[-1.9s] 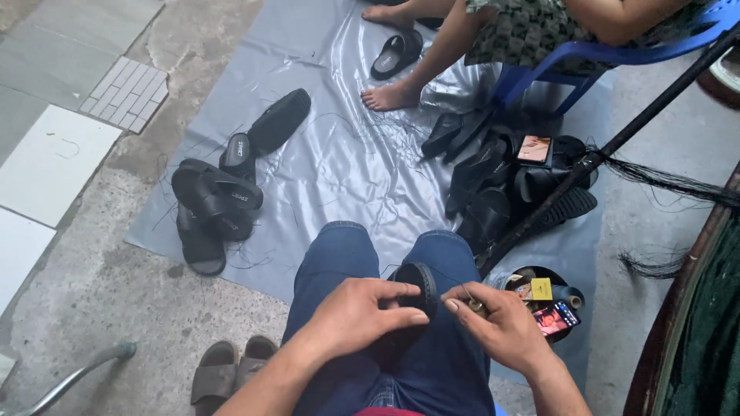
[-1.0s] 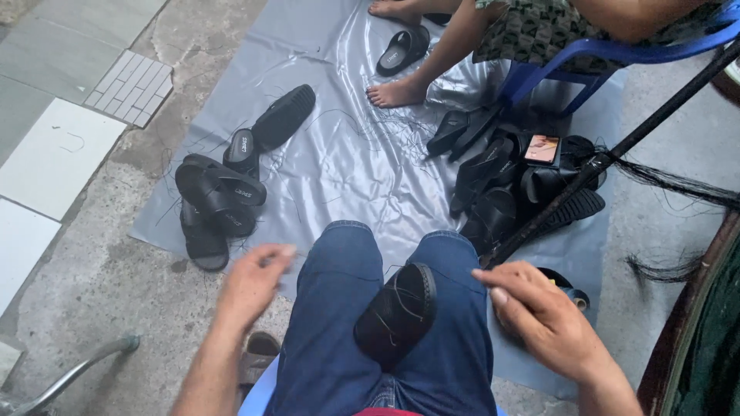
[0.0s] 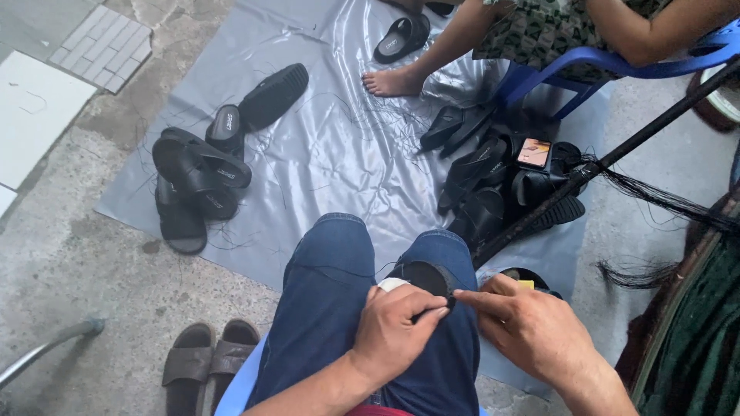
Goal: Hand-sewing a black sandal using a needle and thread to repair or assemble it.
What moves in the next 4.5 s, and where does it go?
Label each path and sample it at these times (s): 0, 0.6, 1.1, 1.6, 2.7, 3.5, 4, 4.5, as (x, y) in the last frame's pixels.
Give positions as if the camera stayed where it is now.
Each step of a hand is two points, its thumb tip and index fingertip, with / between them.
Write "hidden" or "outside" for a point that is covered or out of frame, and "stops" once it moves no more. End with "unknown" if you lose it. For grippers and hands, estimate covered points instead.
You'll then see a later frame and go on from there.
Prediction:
black cross-strap sandal: (421, 289) (422, 284) (420, 285) (418, 305) (411, 319) (404, 316) (401, 314) (426, 328)
brass-handled sewing awl: (456, 300) (452, 297) (449, 294) (445, 295) (491, 312) (420, 308) (518, 289) (474, 309)
thin black sewing thread: (341, 273) (335, 266) (343, 268) (430, 306) (448, 293) (411, 304) (401, 297) (433, 303)
left hand: (443, 309)/(444, 305) (451, 310)/(453, 306) (446, 309)/(446, 305) (415, 309)/(415, 309) (422, 300)/(436, 272) (411, 306)/(415, 286) (380, 319)/(384, 326) (377, 352)/(387, 372)
right hand: (480, 317)/(456, 295) (484, 308)/(461, 296) (470, 301)/(457, 295) (469, 310)/(452, 297) (461, 315)/(457, 292) (418, 315)/(416, 307) (506, 280)/(508, 242) (448, 305)/(444, 301)

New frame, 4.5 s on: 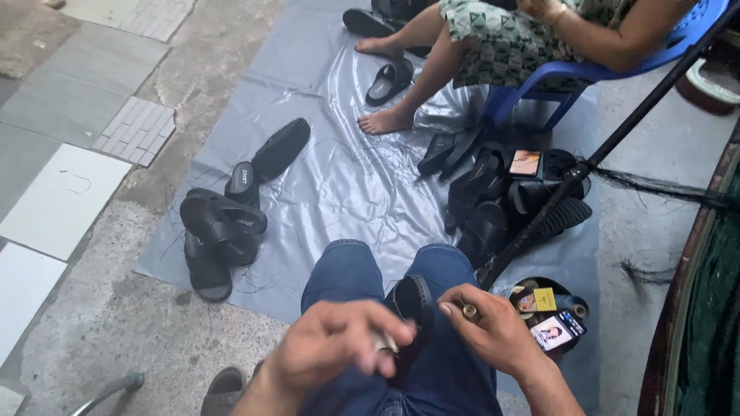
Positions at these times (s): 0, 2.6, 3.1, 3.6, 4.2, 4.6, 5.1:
black cross-strap sandal: (408, 318) hidden hidden (395, 307) (396, 315) (396, 310) (398, 319)
brass-handled sewing awl: (468, 310) hidden hidden (449, 341) (491, 367) (491, 389) (520, 380)
thin black sewing thread: (422, 303) hidden hidden hidden (471, 344) (466, 366) hidden
right hand: (444, 309)/(441, 307) (346, 199)/(319, 205) (375, 116)/(357, 133) (413, 223)/(413, 189) (464, 356)/(453, 347) (458, 380)/(450, 358) (495, 371)/(488, 363)

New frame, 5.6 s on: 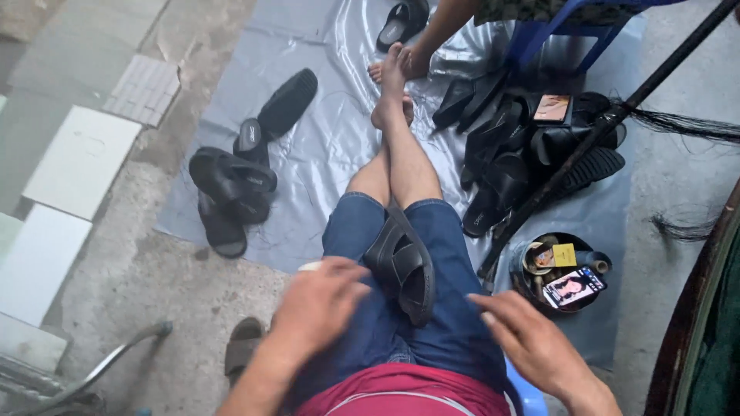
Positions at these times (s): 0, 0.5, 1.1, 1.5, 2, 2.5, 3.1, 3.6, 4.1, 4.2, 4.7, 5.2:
black cross-strap sandal: (402, 263) (402, 253) (401, 257) (401, 254) (405, 254) (402, 251) (405, 242) stops
brass-handled sewing awl: (478, 311) (431, 299) hidden hidden hidden (435, 300) (435, 300) (435, 300) (463, 299) (470, 299) (468, 307) (469, 300)
left hand: (363, 287)/(366, 275) (424, 309)/(419, 300) (423, 309)/(422, 302) (426, 309)/(426, 305) (433, 307)/(433, 303) (430, 305)/(429, 300) (426, 294)/(440, 292) (415, 299)/(429, 278) (428, 294)/(448, 278) (422, 293)/(444, 279) (429, 305)/(436, 295) (430, 301)/(435, 300)
right hand: (487, 321)/(468, 299) (458, 315)/(436, 298) (464, 313)/(434, 295) (469, 318)/(439, 297) (470, 315)/(445, 298) (458, 312)/(440, 297) (462, 322)/(440, 297) (459, 321)/(440, 300) (508, 324)/(478, 297) (482, 315)/(464, 284) (445, 302)/(444, 307) (442, 294)/(442, 285)

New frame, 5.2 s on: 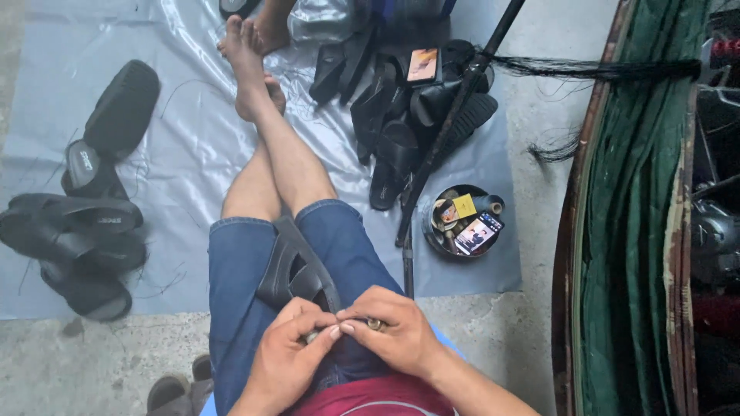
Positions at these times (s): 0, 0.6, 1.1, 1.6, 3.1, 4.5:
black cross-strap sandal: (297, 272) (298, 278) (291, 285) (287, 285) (286, 289) (293, 280)
brass-handled sewing awl: (373, 324) (364, 338) (398, 286) (409, 302) hidden hidden
left hand: (337, 330)/(343, 325) (320, 359)/(319, 332) (302, 322)/(308, 314) (296, 348)/(310, 337) (156, 308)/(171, 301) (336, 333)/(334, 330)
right hand: (344, 326)/(341, 316) (339, 344)/(326, 342) (379, 297)/(375, 292) (395, 306)/(378, 268) (385, 291)/(360, 282) (381, 329)/(350, 315)

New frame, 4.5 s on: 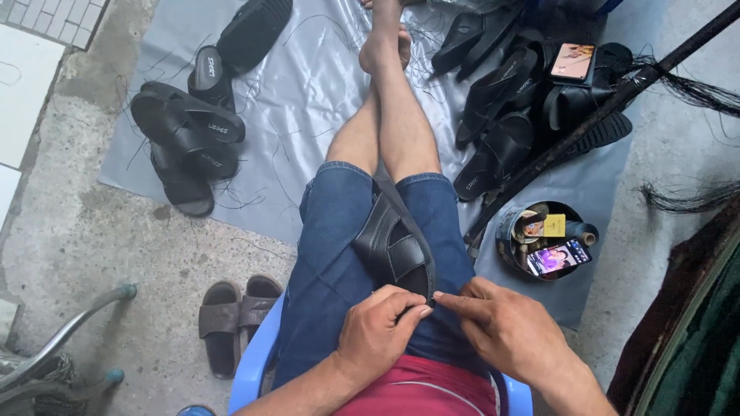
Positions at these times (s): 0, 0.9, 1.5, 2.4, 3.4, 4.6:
brass-handled sewing awl: hidden (424, 296) (425, 296) (474, 297) (486, 319) hidden
left hand: (427, 309)/(424, 305) (413, 313)/(412, 307) (405, 296)/(412, 281) (405, 315)/(424, 281) (426, 304)/(433, 301) (383, 289)/(390, 289)
right hand: (466, 320)/(436, 296) (446, 315)/(434, 296) (444, 317)/(432, 297) (449, 300)/(444, 292) (455, 312)/(454, 314) (513, 276)/(503, 267)

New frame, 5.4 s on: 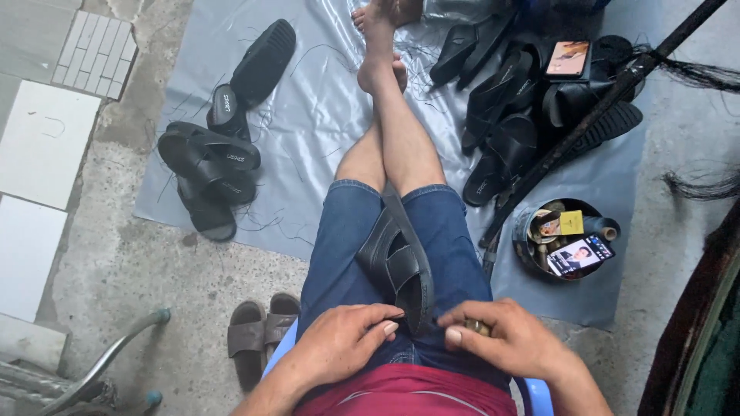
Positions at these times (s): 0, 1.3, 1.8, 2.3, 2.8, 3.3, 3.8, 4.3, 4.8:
brass-handled sewing awl: (478, 328) (471, 315) (482, 313) (437, 309) (434, 308) (430, 314) (426, 319) (428, 318) (425, 327)
left hand: (392, 324)/(402, 313) (411, 308)/(423, 299) (374, 292)/(376, 302) (386, 309)/(395, 295) (429, 321)/(423, 313) (437, 321)/(435, 320) (425, 333)/(424, 330) (403, 344)/(407, 348) (416, 338)/(436, 316)
right hand: (447, 334)/(440, 328) (446, 314)/(442, 315) (468, 320)/(450, 302) (466, 328)/(441, 308) (470, 324)/(438, 306) (467, 327)/(447, 305) (453, 345)/(433, 319) (447, 337)/(432, 320) (449, 350)/(435, 324)

